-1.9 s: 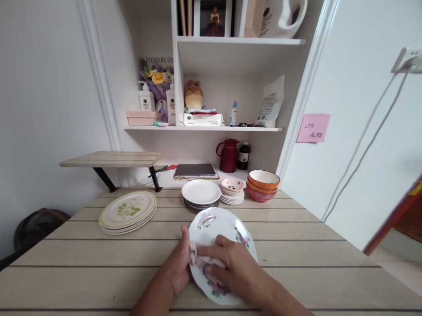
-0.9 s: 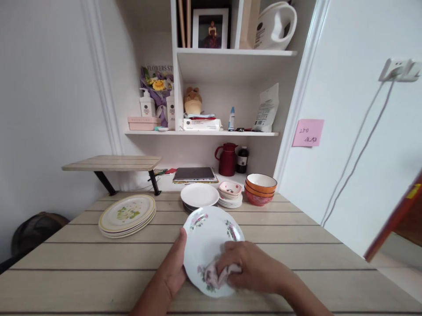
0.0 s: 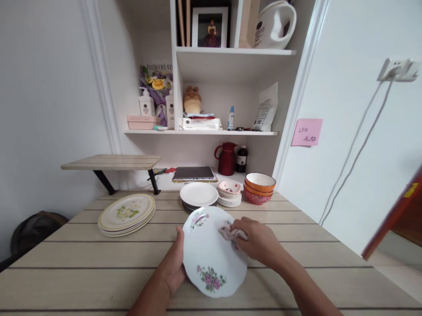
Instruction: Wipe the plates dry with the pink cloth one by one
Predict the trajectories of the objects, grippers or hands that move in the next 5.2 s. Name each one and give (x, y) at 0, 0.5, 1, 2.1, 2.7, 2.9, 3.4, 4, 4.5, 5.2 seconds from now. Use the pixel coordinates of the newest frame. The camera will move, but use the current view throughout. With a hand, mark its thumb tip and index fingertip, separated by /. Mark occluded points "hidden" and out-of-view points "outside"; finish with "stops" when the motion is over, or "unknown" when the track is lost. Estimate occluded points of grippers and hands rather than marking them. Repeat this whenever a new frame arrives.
white plate with pink roses: (215, 251) (215, 252) (216, 254) (220, 261) (219, 260) (218, 258) (214, 252) (219, 256) (217, 257) (215, 252)
pink cloth: (233, 234) (202, 262) (224, 225) (205, 244) (229, 225) (231, 226) (229, 264) (201, 246) (230, 222) (208, 270)
right hand: (242, 240)/(233, 236) (213, 271)/(198, 261) (228, 233)/(220, 222) (209, 250)/(197, 236) (231, 229)/(223, 219) (235, 229)/(230, 223) (238, 273)/(231, 268) (206, 254)/(194, 238) (235, 227)/(229, 216) (215, 278)/(205, 273)

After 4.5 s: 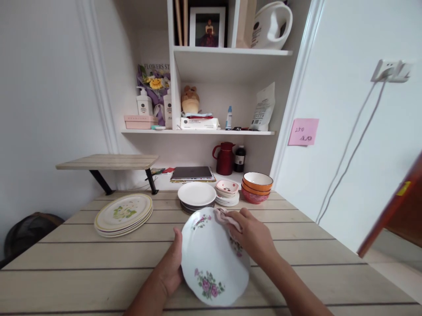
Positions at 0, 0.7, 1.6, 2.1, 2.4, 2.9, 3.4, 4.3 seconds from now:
pink cloth: (228, 221) (205, 269) (221, 261) (213, 227) (225, 227) (204, 247) (231, 220) (197, 248)
right hand: (232, 226)/(226, 215) (212, 277)/(203, 272) (228, 269)/(223, 265) (215, 233)/(211, 224) (228, 232)/(224, 226) (211, 254)/(198, 242) (236, 229)/(227, 220) (206, 261)/(188, 243)

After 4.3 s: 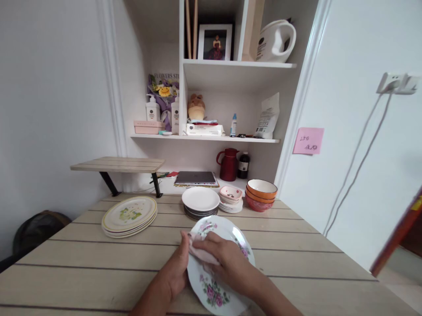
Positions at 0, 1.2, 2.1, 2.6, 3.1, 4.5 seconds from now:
white plate with pink roses: (221, 265) (218, 258) (217, 257) (220, 263) (221, 266) (219, 261)
pink cloth: (201, 252) (218, 225) (228, 273) (224, 226) (202, 243) (207, 236)
right hand: (210, 266)/(192, 247) (223, 232)/(216, 221) (245, 278)/(226, 274) (229, 235)/(221, 221) (213, 250)/(196, 241) (219, 246)/(204, 231)

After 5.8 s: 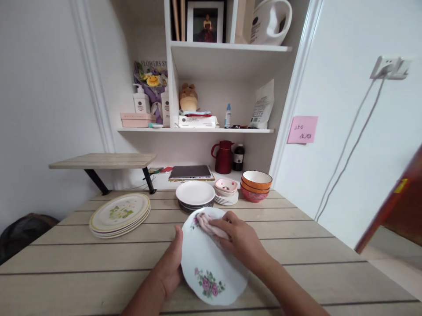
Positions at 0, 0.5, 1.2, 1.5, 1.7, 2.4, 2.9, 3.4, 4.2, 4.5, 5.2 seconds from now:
pink cloth: (212, 227) (229, 250) (202, 250) (212, 228) (219, 223) (222, 221) (222, 220) (216, 220) (198, 234) (197, 243) (226, 283)
right hand: (220, 238)/(209, 222) (242, 258)/(231, 256) (210, 258)/(198, 247) (219, 237)/(209, 224) (224, 231)/(217, 219) (229, 229)/(220, 215) (228, 231)/(220, 213) (227, 232)/(213, 211) (214, 243)/(194, 227) (210, 247)/(189, 237) (252, 275)/(222, 288)

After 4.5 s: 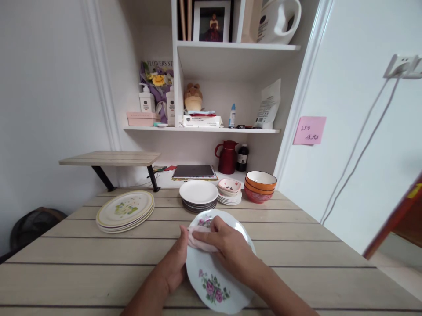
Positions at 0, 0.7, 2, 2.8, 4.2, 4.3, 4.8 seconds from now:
pink cloth: (200, 241) (229, 281) (203, 236) (232, 225) (232, 220) (235, 229) (204, 264)
right hand: (213, 245)/(193, 235) (255, 274)/(225, 285) (215, 243)/(195, 231) (241, 231)/(234, 223) (240, 227)/(231, 216) (245, 234)/(234, 228) (218, 275)/(201, 270)

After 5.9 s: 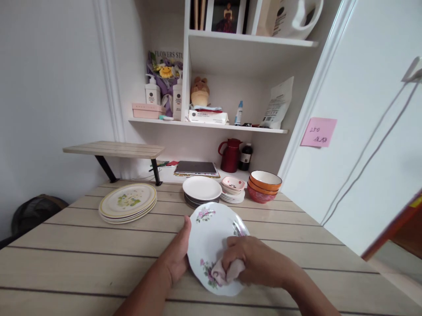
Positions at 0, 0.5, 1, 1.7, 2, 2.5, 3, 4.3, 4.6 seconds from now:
pink cloth: (226, 270) (214, 222) (230, 236) (214, 221) (233, 215) (240, 237) (239, 261) (215, 268) (206, 248)
right hand: (242, 278)/(225, 280) (221, 231)/(210, 216) (240, 242)/(229, 239) (222, 231)/(210, 215) (241, 223)/(231, 212) (252, 244)/(239, 240) (250, 270)/(241, 268) (222, 282)/(209, 273) (211, 258)/(201, 246)

